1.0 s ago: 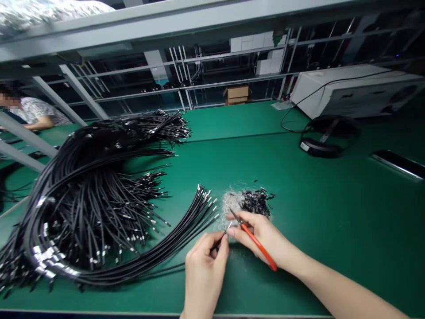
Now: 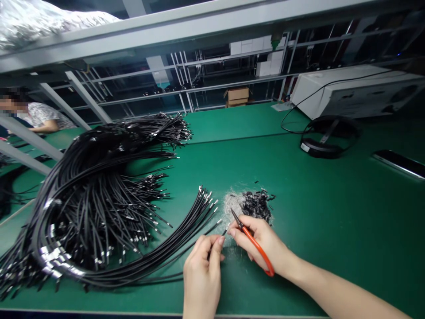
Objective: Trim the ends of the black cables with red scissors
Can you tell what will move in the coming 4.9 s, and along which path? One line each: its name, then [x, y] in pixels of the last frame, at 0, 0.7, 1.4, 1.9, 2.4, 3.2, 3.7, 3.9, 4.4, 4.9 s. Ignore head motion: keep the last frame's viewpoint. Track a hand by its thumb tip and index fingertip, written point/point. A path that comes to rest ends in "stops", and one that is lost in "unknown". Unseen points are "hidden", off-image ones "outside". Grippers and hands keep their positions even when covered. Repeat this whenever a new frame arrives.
red scissors: [252, 241] [240, 246] [240, 244] [250, 231] [230, 234] [235, 258] [235, 254] [236, 253] [244, 251] [234, 257]
black cable: [163, 279] [160, 283] [160, 283] [147, 291] stops
black cable: [178, 257] hidden hidden [163, 265] [196, 246] [204, 254] [158, 283] [159, 278] [158, 285] [161, 285]
left hand: [221, 240]/[225, 241] [220, 230]/[222, 240] [220, 231]/[223, 239] [211, 238]/[215, 237] [210, 241]/[209, 233] [215, 241]/[218, 252] [217, 238]/[219, 251] [219, 236]/[222, 247] [219, 246]/[223, 247] [217, 247]/[220, 255]
right hand: [229, 234]/[231, 237] [227, 236]/[234, 234] [228, 231]/[235, 232] [239, 216]/[238, 220] [208, 221]/[214, 228] [226, 249]/[233, 247] [230, 240]/[234, 243] [232, 238]/[237, 243] [220, 229]/[221, 239] [228, 240]/[230, 247]

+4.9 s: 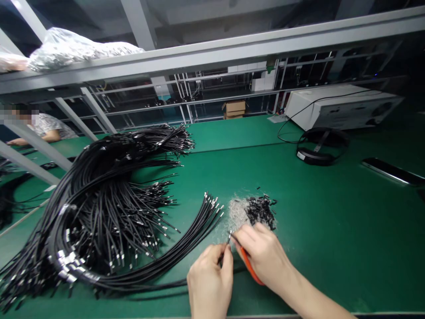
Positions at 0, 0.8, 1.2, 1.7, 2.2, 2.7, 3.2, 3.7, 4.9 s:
red scissors: [244, 256] [247, 258] [255, 250] [252, 254] [252, 256] [265, 267] [248, 281] [263, 263] [237, 258]
black cable: [177, 283] [176, 280] [175, 281] [171, 286] [169, 287] [171, 293] [171, 301] [171, 299] hidden
left hand: [227, 248]/[230, 257] [230, 243]/[232, 256] [229, 246]/[232, 247] [222, 249]/[225, 255] [223, 252]/[226, 269] [233, 263]/[236, 276] [232, 258]/[235, 269] [239, 277]/[244, 283] [225, 246]/[229, 253]
right hand: [238, 240]/[239, 247] [243, 242]/[245, 251] [233, 234]/[234, 242] [230, 235]/[228, 241] [228, 247]/[230, 252] [245, 257]/[256, 255] [248, 261]/[247, 272] [252, 242]/[257, 253] [234, 242]/[233, 250]

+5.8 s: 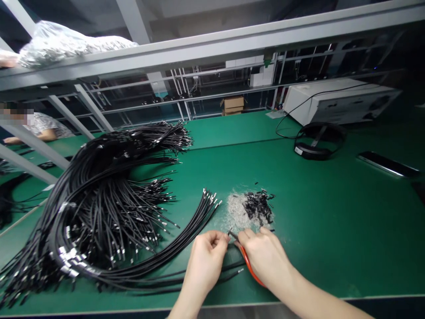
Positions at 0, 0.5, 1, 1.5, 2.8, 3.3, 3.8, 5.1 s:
red scissors: [244, 256] [261, 243] [236, 253] [246, 260] [250, 250] [250, 247] [241, 262] [256, 265]
black cable: [173, 275] [171, 275] [176, 280] [174, 275] [172, 279] [173, 278] [167, 283] hidden
left hand: [228, 235]/[227, 250] [229, 239]/[231, 249] [227, 244]/[229, 245] [227, 236]/[229, 244] [224, 246]/[228, 248] [223, 242]/[228, 244] [223, 236]/[227, 249] [209, 230]/[212, 228]
right hand: [242, 239]/[243, 245] [241, 222]/[242, 232] [233, 231]/[234, 244] [236, 249]/[242, 246] [226, 237]/[230, 243] [229, 234]/[229, 242] [235, 242]/[237, 249] [240, 249]/[243, 255]

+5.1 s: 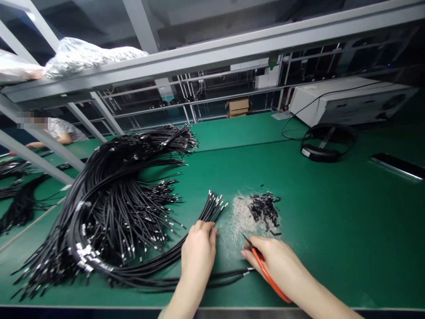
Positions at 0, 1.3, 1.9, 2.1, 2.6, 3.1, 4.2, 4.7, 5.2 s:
red scissors: [262, 268] [251, 252] [246, 266] [248, 263] [247, 262] [264, 251] [272, 255] [250, 247] [256, 250]
black cable: [177, 257] [180, 265] [174, 273] [177, 279] [180, 272] [180, 275] [180, 273] hidden hidden
left hand: [215, 231]/[218, 229] [225, 240]/[230, 241] [228, 245]/[231, 251] [229, 243]/[232, 250] [230, 238]/[233, 246] [232, 242]/[234, 245] [233, 252]/[237, 255] unknown
right hand: [246, 251]/[249, 258] [240, 233]/[241, 240] [244, 248]/[243, 255] [246, 245]/[246, 252] [247, 243]/[246, 248] [248, 232]/[247, 236] [245, 231]/[245, 241] [232, 231]/[233, 243] [233, 232]/[235, 244]

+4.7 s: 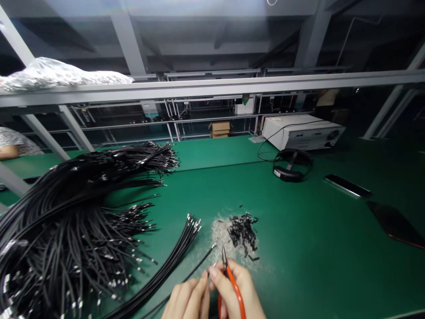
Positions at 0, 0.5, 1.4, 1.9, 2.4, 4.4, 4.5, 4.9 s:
red scissors: [231, 283] [237, 286] [225, 305] [225, 302] [228, 300] [227, 284] [231, 290] [237, 292]
black cable: hidden hidden outside outside outside hidden hidden [191, 300]
right hand: [212, 265]/[213, 280] [213, 266]/[216, 280] [226, 279]/[225, 286] [232, 280]/[224, 283] [234, 276]/[227, 282] [216, 269]/[217, 281] [216, 271]/[217, 283] [214, 272]/[215, 283]

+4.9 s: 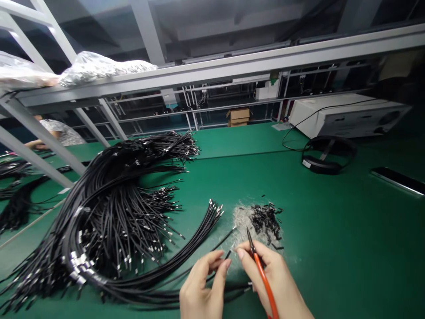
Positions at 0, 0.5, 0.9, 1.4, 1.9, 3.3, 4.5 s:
red scissors: [260, 270] [248, 280] [248, 274] [265, 274] [268, 279] [262, 263] [258, 262]
black cable: [216, 269] [215, 270] [216, 269] [217, 273] [223, 282] hidden hidden
black cable: [222, 240] [222, 240] [222, 240] [222, 240] [222, 240] [224, 255] [229, 246]
left hand: [224, 263]/[220, 255] [227, 261]/[232, 254] [230, 260]/[234, 256] [233, 265]/[234, 266] [237, 273]/[240, 277] [236, 248]/[237, 257] [239, 240]/[239, 248]
right hand: [237, 249]/[237, 259] [244, 258]/[243, 266] [251, 255]/[242, 259] [244, 253]/[240, 254] [249, 264]/[248, 266] [247, 245]/[252, 248] [251, 243]/[255, 251]

